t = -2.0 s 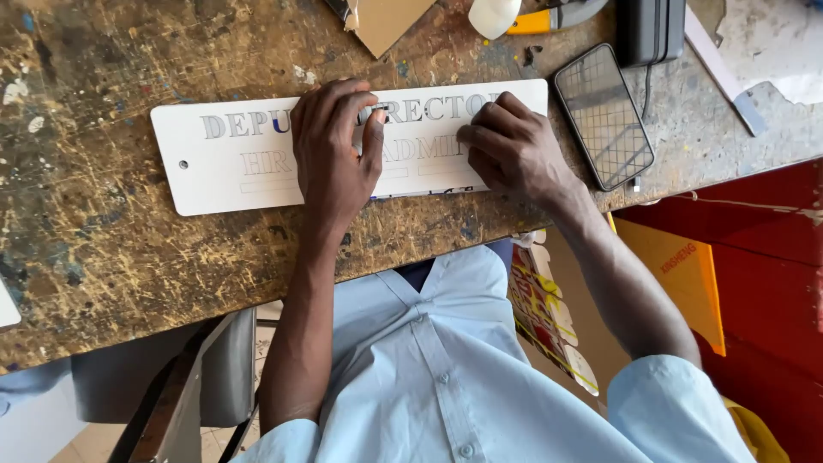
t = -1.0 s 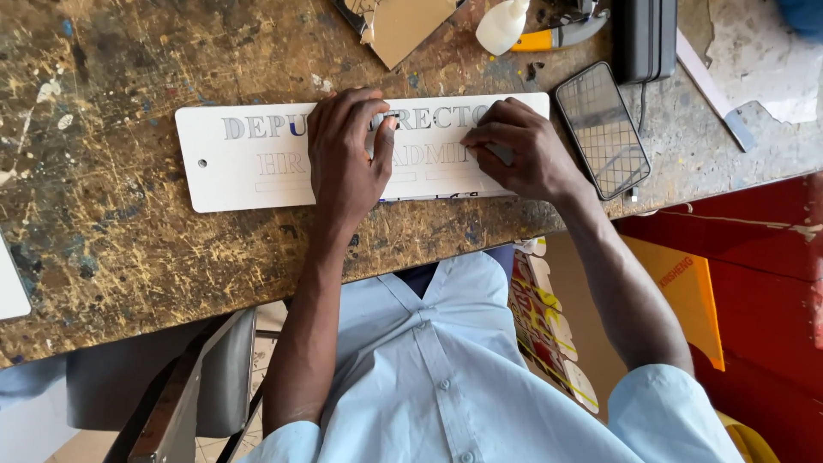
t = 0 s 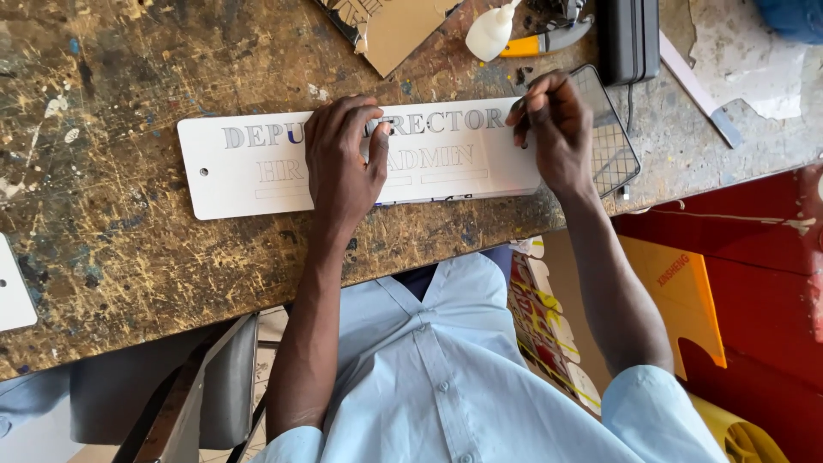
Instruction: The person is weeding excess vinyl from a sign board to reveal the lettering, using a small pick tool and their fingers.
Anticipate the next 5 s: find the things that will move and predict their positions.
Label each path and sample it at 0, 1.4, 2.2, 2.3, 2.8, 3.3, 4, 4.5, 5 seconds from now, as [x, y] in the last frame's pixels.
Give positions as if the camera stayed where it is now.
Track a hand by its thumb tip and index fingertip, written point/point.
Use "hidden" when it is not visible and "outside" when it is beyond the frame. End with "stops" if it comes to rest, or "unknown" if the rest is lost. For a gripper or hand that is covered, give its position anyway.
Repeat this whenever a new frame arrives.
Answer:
white sign board lettered DEPUTY DIRECTOR: [364, 157] [372, 156] [372, 157] [369, 156] [366, 165] [301, 213] stops
second white sign board: hidden hidden hidden hidden [217, 126] [159, 196] [145, 200] stops
left hand: [382, 124]/[381, 117] [385, 124]/[380, 116] [386, 125]/[382, 115] [386, 126]/[382, 115] [380, 139]/[377, 127] [317, 188]/[311, 174] [385, 226]/[350, 164] [428, 245]/[406, 171] [430, 246]/[407, 173]
right hand: [532, 98]/[530, 104] [501, 105]/[493, 107] [505, 114]/[496, 119] [505, 112]/[495, 116] [505, 104]/[499, 86] [421, 139]/[413, 137] [430, 154]/[417, 161] [433, 156]/[421, 163] [430, 162]/[423, 165]

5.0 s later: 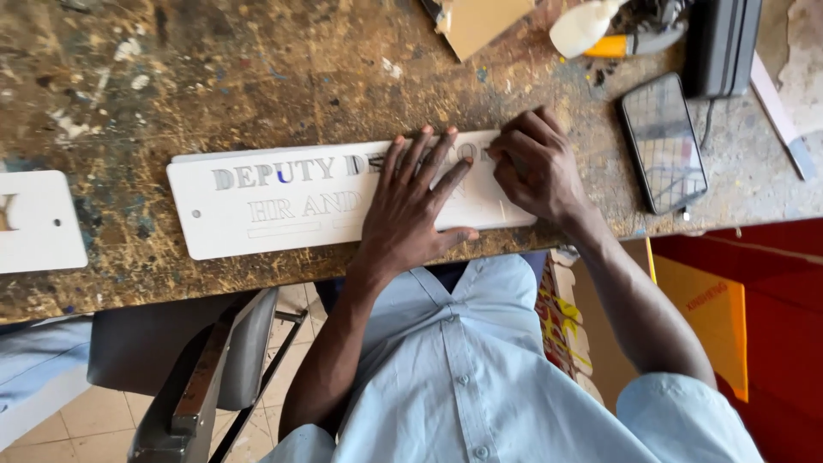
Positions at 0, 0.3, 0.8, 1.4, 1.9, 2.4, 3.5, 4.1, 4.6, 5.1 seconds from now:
left hand: [483, 240]/[471, 163] [483, 238]/[472, 162] [481, 238]/[471, 162] [483, 237]/[472, 163] [482, 236]/[469, 163] [478, 210]/[469, 158] [447, 182]/[445, 145] [447, 185]/[447, 155] stops
right hand: [497, 155]/[490, 156] [490, 149]/[488, 147] [526, 130]/[521, 133] [500, 146]/[494, 143] [534, 152]/[528, 151] [628, 69]/[623, 71] [480, 145]/[468, 148] [481, 142]/[472, 146] [481, 149]/[473, 153] [482, 148]/[469, 151]

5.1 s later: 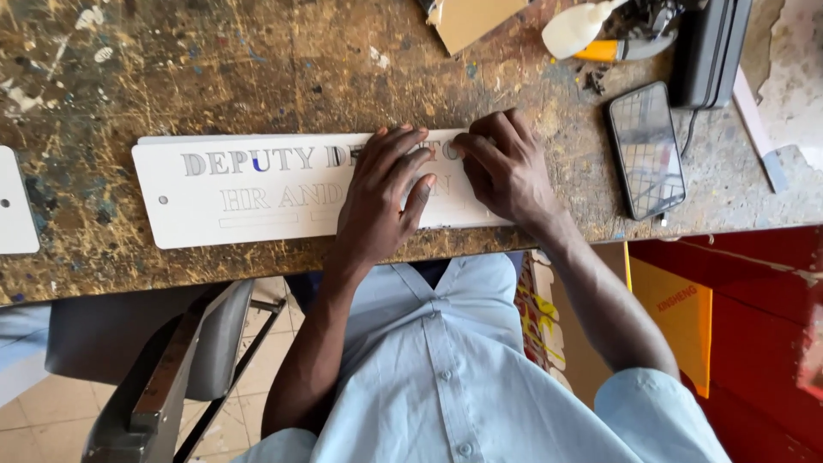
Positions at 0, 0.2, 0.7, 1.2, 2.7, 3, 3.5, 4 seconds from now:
right hand: [469, 145]/[456, 147] [470, 147]/[459, 150] [468, 152]/[454, 152] [454, 146]/[451, 149] [446, 149]/[450, 147] [455, 148]/[458, 149] [463, 143]/[463, 140] [470, 150]/[472, 147]

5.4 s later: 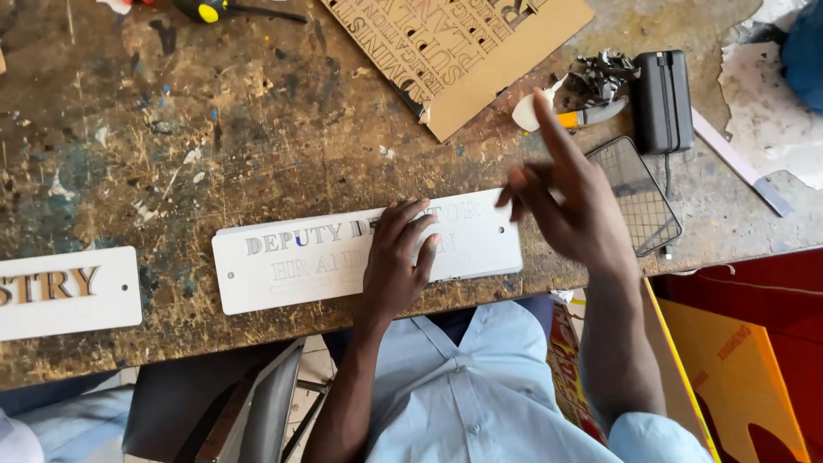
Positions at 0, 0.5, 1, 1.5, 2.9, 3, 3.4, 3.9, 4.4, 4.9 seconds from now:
left hand: [438, 237]/[435, 217] [403, 235]/[406, 221] [414, 230]/[418, 222] stops
right hand: [519, 181]/[541, 99] [440, 211]/[429, 216] [433, 208]/[427, 217] [435, 213]/[428, 216] [446, 215]/[444, 222] [443, 210]/[441, 215] [440, 211]/[436, 217] [444, 212]/[441, 219] stops

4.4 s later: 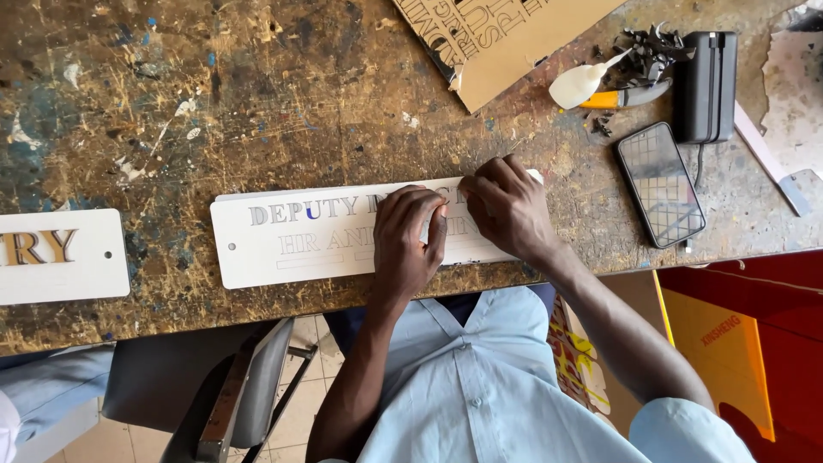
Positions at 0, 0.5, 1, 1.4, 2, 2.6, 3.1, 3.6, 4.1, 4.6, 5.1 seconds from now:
white sign board lettered DEPUTY DIRECTOR: [378, 230] [383, 227] [384, 226] [381, 232] [384, 228] [384, 230] [388, 232] [402, 224] [408, 221] stops
second white sign board: hidden hidden hidden hidden hidden hidden [251, 197] [228, 237] stops
left hand: [442, 208]/[446, 202] [443, 207]/[447, 202] [429, 232]/[441, 221] [428, 241]/[435, 230] [475, 261]/[478, 240] [526, 265]/[525, 209] [365, 194]/[305, 142] [454, 234]/[420, 171] [478, 243]/[476, 223] [478, 259]/[483, 247] [444, 259]/[442, 245]
right hand: [471, 189]/[460, 189] [472, 194]/[463, 194] [462, 193]/[461, 193] [470, 191]/[470, 194] [594, 121]/[594, 132] [514, 221]/[548, 167] [491, 225]/[515, 174] [491, 187]/[491, 173] [480, 185]/[472, 183] stops

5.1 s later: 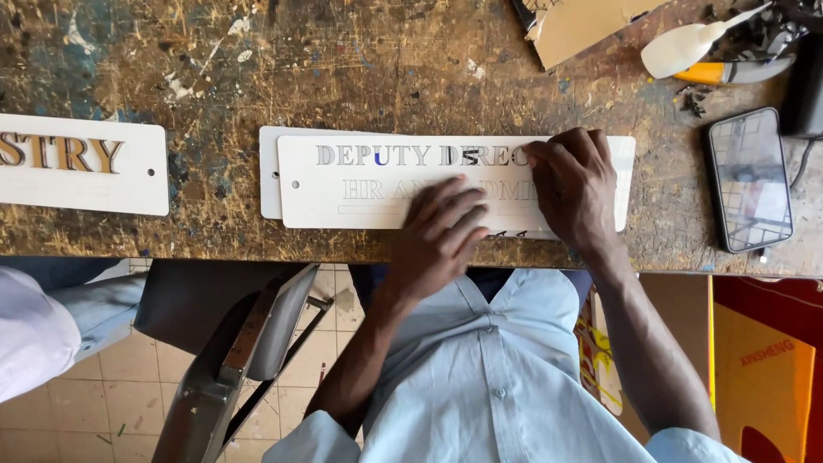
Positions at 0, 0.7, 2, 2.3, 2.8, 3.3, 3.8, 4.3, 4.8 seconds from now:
left hand: [487, 228]/[488, 212] [506, 222]/[496, 141] [508, 203]/[494, 142] [509, 203]/[495, 141] [502, 193]/[484, 129] [479, 177]/[459, 119] [462, 169]/[443, 116] [465, 170]/[462, 129] [470, 172]/[468, 137]
right hand: [537, 154]/[526, 149] [537, 155]/[524, 148] [514, 161]/[515, 147] [517, 155]/[515, 158] [621, 149]/[625, 145] [529, 145]/[522, 145] [514, 150]/[500, 156] stops

